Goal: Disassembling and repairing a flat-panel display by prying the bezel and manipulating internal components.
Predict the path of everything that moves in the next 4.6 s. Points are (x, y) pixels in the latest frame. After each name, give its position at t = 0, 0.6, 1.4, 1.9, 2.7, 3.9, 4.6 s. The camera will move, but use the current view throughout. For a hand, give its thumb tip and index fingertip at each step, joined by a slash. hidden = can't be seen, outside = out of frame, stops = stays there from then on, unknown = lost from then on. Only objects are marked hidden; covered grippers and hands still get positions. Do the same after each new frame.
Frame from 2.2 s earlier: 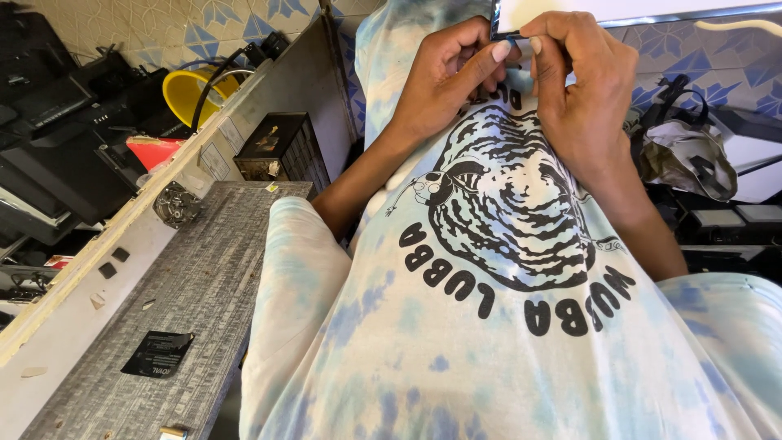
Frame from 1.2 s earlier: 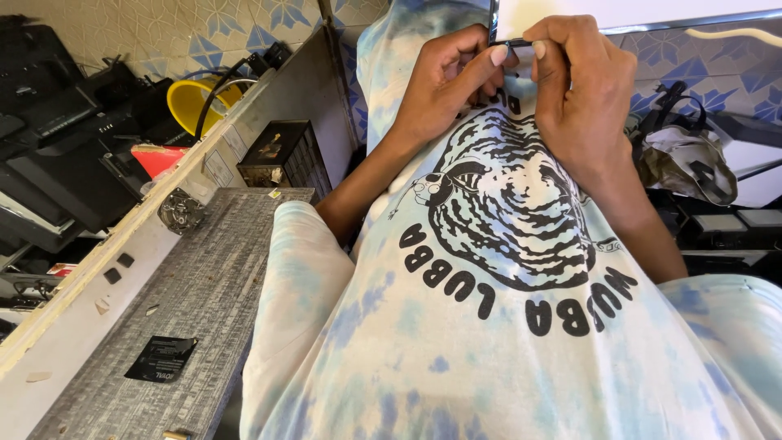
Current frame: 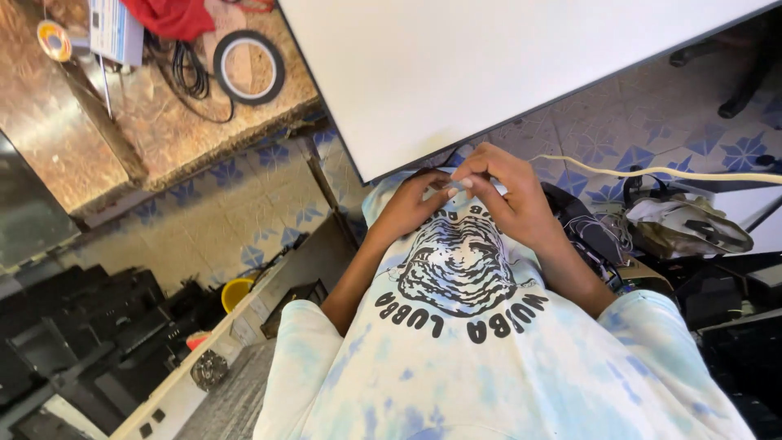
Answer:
small metal pry blade: hidden hidden hidden outside outside (660, 150) (662, 137)
left hand: (456, 189)/(458, 181) (614, 170)/(608, 171) outside outside (591, 86)/(594, 110) (635, 148)/(650, 159) (646, 134)/(656, 148)
right hand: (468, 178)/(453, 178) outside outside outside outside (672, 153)/(669, 146) (677, 141)/(671, 133)

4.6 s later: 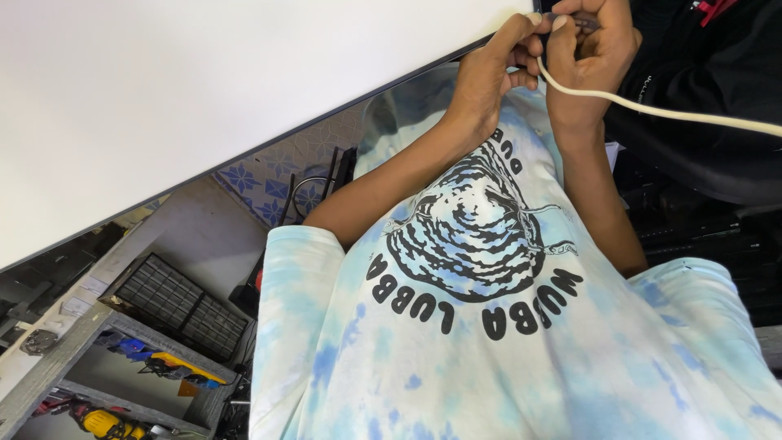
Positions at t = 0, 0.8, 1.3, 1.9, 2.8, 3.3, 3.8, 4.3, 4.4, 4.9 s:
left hand: (533, 24)/(551, 33) (525, 26)/(544, 35) (523, 25)/(530, 50) (524, 24)/(531, 47) (524, 23)/(547, 28) (518, 45)/(530, 63) (494, 21)/(520, 3) (489, 21)/(520, 8) (491, 21)/(521, 4) (500, 31)/(509, 22)
right hand: (571, 18)/(561, 12) (569, 13)/(558, 6) (565, 18)/(553, 10) (568, 12)/(558, 10) (563, 6)/(570, 51) outside/(568, 53) outside/(568, 33) outside/(560, 35) outside/(558, 38) outside/(556, 41)

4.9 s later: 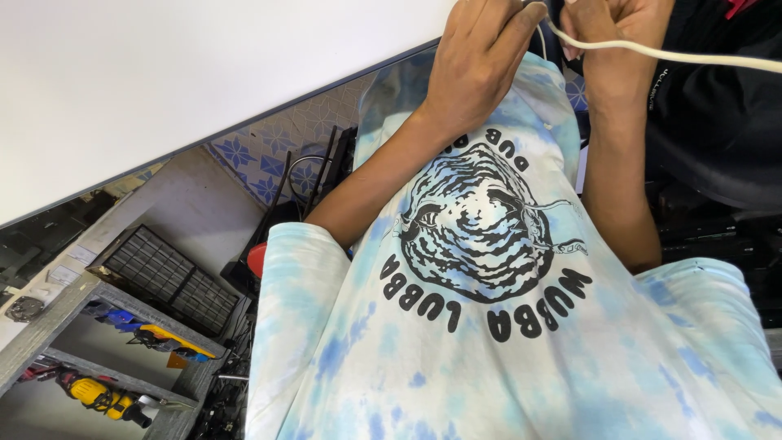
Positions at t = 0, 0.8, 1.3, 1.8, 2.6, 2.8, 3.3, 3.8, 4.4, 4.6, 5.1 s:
left hand: (527, 19)/(538, 10) (512, 26)/(521, 14) (515, 24)/(523, 14) stops
right hand: outside/(584, 33) outside/(601, 29) outside/(612, 37) outside/(617, 37) outside/(601, 17) outside/(598, 18) outside/(603, 18) outside/(588, 36) outside/(604, 35) outside/(603, 40) outside/(600, 28)

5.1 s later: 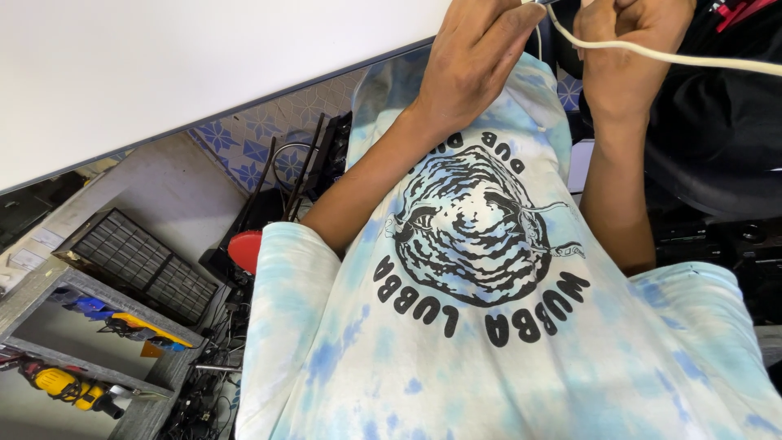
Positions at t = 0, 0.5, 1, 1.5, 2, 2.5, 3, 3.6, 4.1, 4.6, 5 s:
left hand: (528, 20)/(536, 14) (527, 21)/(535, 15) (526, 23)/(535, 15) (533, 22)/outside (534, 13)/outside (527, 17)/(544, 7) (527, 24)/(541, 20) (524, 24)/(539, 16) (520, 31)/(534, 27) stops
right hand: outside/(605, 31) outside outside/(593, 20) outside/(582, 31) outside/(570, 37) outside/(573, 34) outside/(570, 28) outside/(564, 14) (566, 0)/(553, 5) (560, 1)/(546, 9) outside/(545, 6)

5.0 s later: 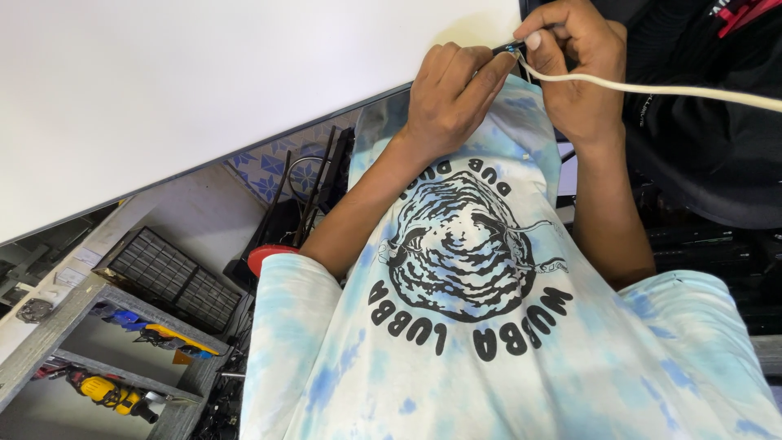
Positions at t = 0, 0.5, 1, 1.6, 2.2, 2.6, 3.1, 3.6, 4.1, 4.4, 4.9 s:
small metal pry blade: (519, 43) (521, 40) (519, 36) (521, 36) (519, 34) (520, 34) (518, 31) (520, 27) (518, 32) (516, 36) (515, 41)
left hand: (503, 60)/(508, 56) (506, 58)/(504, 53) (503, 56)/(503, 50) (503, 53)/(503, 47) (504, 51)/(503, 44) (504, 50)/(503, 43) (505, 49)/(503, 43) (505, 49)/(504, 42) (525, 60)/(516, 50) (499, 65)/(496, 49) (480, 36)/(488, 9)
right hand: (529, 28)/(520, 34) (532, 26)/(523, 33) (530, 20)/(518, 25) (533, 23)/(522, 29) (530, 16)/(517, 26) (532, 18)/(518, 30) (530, 12)/(520, 23) (532, 9)/(518, 27) outside/(622, 4) (702, 50)/(697, 21) (529, 45)/(530, 43)

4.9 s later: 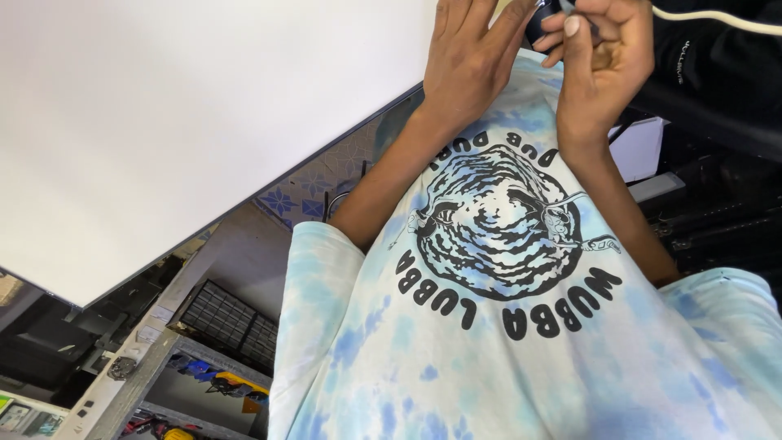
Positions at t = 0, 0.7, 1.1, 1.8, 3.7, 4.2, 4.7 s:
right hand: (580, 11)/(582, 8) (579, 7)/(561, 18) (576, 9)/(559, 23) (576, 8)/(560, 21) (575, 8)/(548, 40) (573, 1)/(543, 40) outside/(544, 40)

